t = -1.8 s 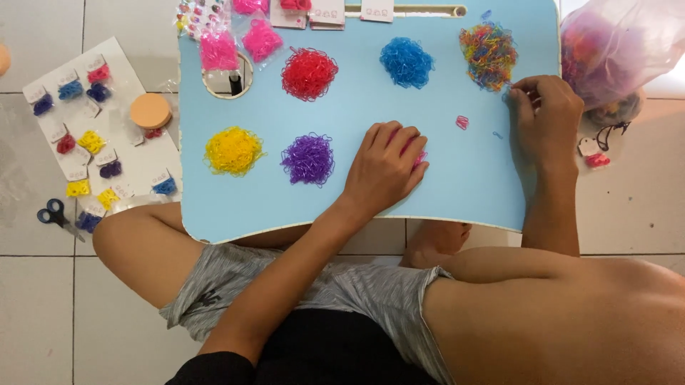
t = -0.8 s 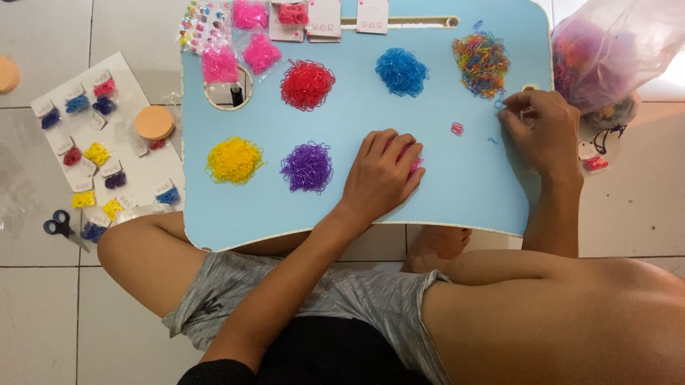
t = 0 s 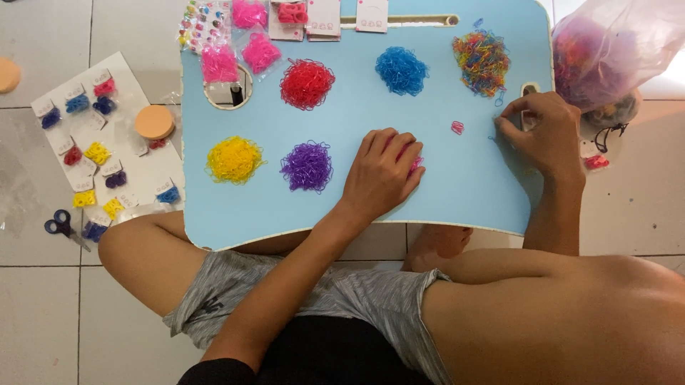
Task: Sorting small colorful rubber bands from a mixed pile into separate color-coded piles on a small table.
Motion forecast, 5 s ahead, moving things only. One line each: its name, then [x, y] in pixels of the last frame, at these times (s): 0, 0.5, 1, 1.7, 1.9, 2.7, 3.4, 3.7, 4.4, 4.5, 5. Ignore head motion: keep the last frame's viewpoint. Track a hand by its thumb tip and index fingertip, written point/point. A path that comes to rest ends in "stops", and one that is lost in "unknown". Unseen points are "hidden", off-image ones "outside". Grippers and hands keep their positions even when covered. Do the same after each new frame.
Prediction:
blue rubber band: [499, 102] [499, 102] [499, 102] [499, 102] [499, 102] [499, 102] [497, 98] [492, 111] stops
yellow rubber band: hidden [492, 121] [492, 121] [512, 124] [502, 125] [536, 172] hidden hidden hidden hidden hidden
left hand: [418, 164]/[417, 144] [416, 164]/[417, 145] [417, 164]/[417, 144] [452, 336]/[482, 292] [453, 338]/[477, 296] [490, 375]/[509, 338] [426, 174]/[414, 129] stops
right hand: [503, 124]/[509, 115] [504, 118]/[507, 106] [522, 110]/[515, 98] [521, 135]/[520, 117] [510, 134]/[510, 119] [552, 170]/[550, 156] [503, 108]/[506, 103] [508, 109]/[508, 105] [511, 112]/[508, 98] [502, 116]/[502, 97] [498, 127]/[493, 115]

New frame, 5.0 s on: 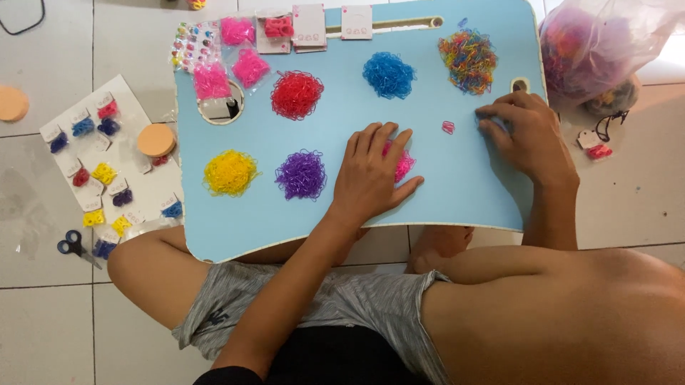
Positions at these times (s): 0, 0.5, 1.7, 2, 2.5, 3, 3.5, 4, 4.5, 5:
blue rubber band: [483, 136] [474, 148] [484, 156] stops
blue rubber band: [478, 113] [474, 146] [483, 155] stops
left hand: [419, 177]/[406, 133] [419, 178]/[402, 118] [416, 176]/[402, 121] stops
right hand: [490, 125]/[483, 113] [485, 156]/[478, 143] [494, 143]/[486, 127] [510, 119]/[504, 103] [503, 127]/[506, 109] [498, 94]/[502, 92] [469, 109]/[468, 108] [468, 111]/[465, 104] [495, 89]/[496, 85] [502, 95]/[503, 93]

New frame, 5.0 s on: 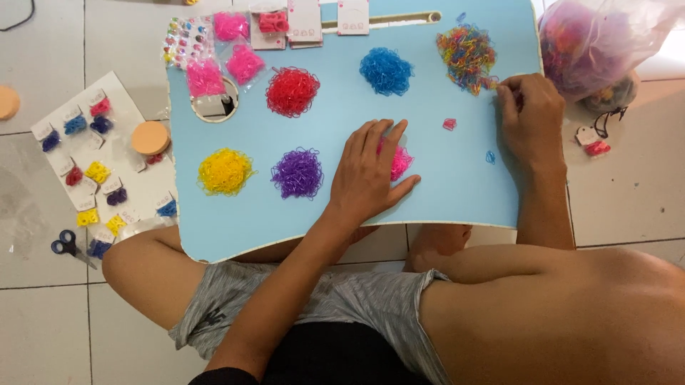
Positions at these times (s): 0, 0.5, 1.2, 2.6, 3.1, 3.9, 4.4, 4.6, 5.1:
small bunch of red rubber bands: [449, 124] [449, 124] [449, 124] [449, 124] [449, 124] [448, 182] stops
right hand: [503, 91]/[504, 90] [524, 134]/[528, 125] [512, 174]/[521, 148] [488, 93]/[489, 86] [496, 109]/[500, 95] [472, 179]/[455, 177] [498, 112]/[502, 107] [495, 108]/[499, 105] [492, 109]/[496, 105]

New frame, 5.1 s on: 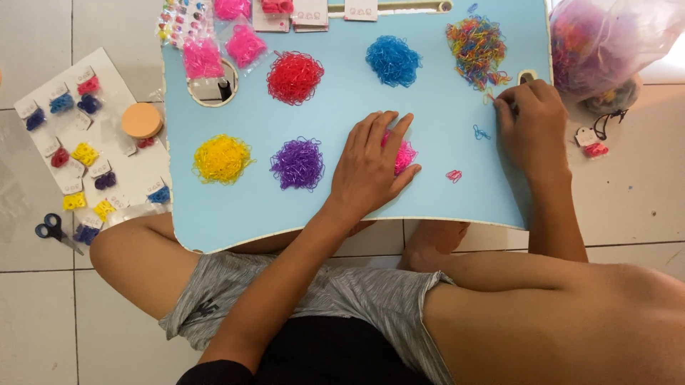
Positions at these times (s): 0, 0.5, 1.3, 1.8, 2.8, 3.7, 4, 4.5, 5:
yellow rubber band: [489, 97] [485, 97] [485, 97] [485, 94] [533, 160] hidden hidden hidden hidden
right hand: [499, 104]/[504, 100] [482, 159]/[484, 154] [478, 148]/[478, 141] [490, 95]/[494, 91] [535, 166]/[542, 153] [476, 142]/[481, 121] [478, 121]/[475, 117] [493, 80]/[495, 66] [497, 79]/[498, 76]

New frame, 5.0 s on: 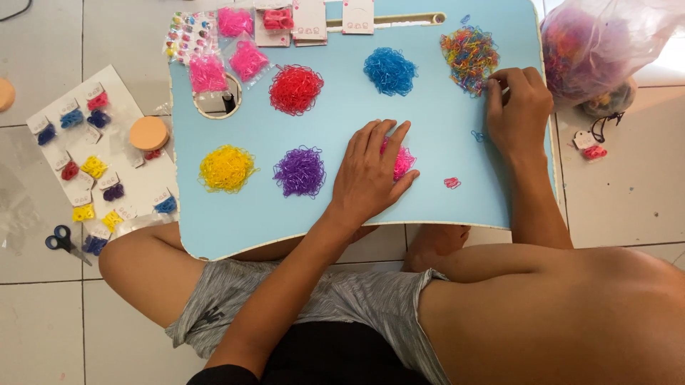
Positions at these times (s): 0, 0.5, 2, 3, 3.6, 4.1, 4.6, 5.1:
right hand: [493, 84]/[493, 82] [488, 91]/[488, 83] [514, 94]/[513, 76] [453, 188]/[449, 170] [508, 95]/[511, 80] [533, 158]/[529, 150] [520, 168]/[524, 155] [499, 90]/[498, 83]

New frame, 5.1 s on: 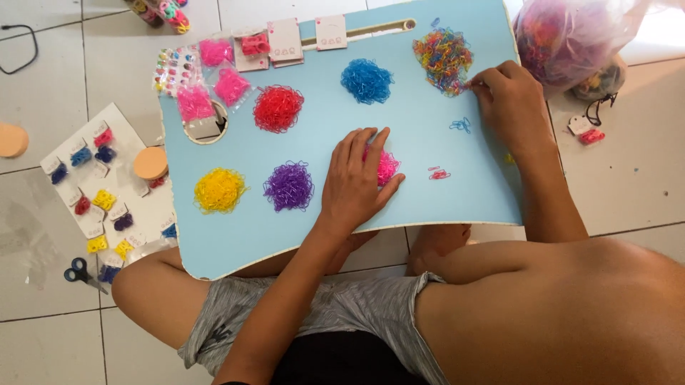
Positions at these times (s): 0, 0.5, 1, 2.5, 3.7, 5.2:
right hand: [476, 88]/[474, 81] [480, 91]/[483, 89] [513, 159]/[513, 155] [475, 92]/[478, 89] [473, 94]/[471, 87] [481, 83]/[474, 68]

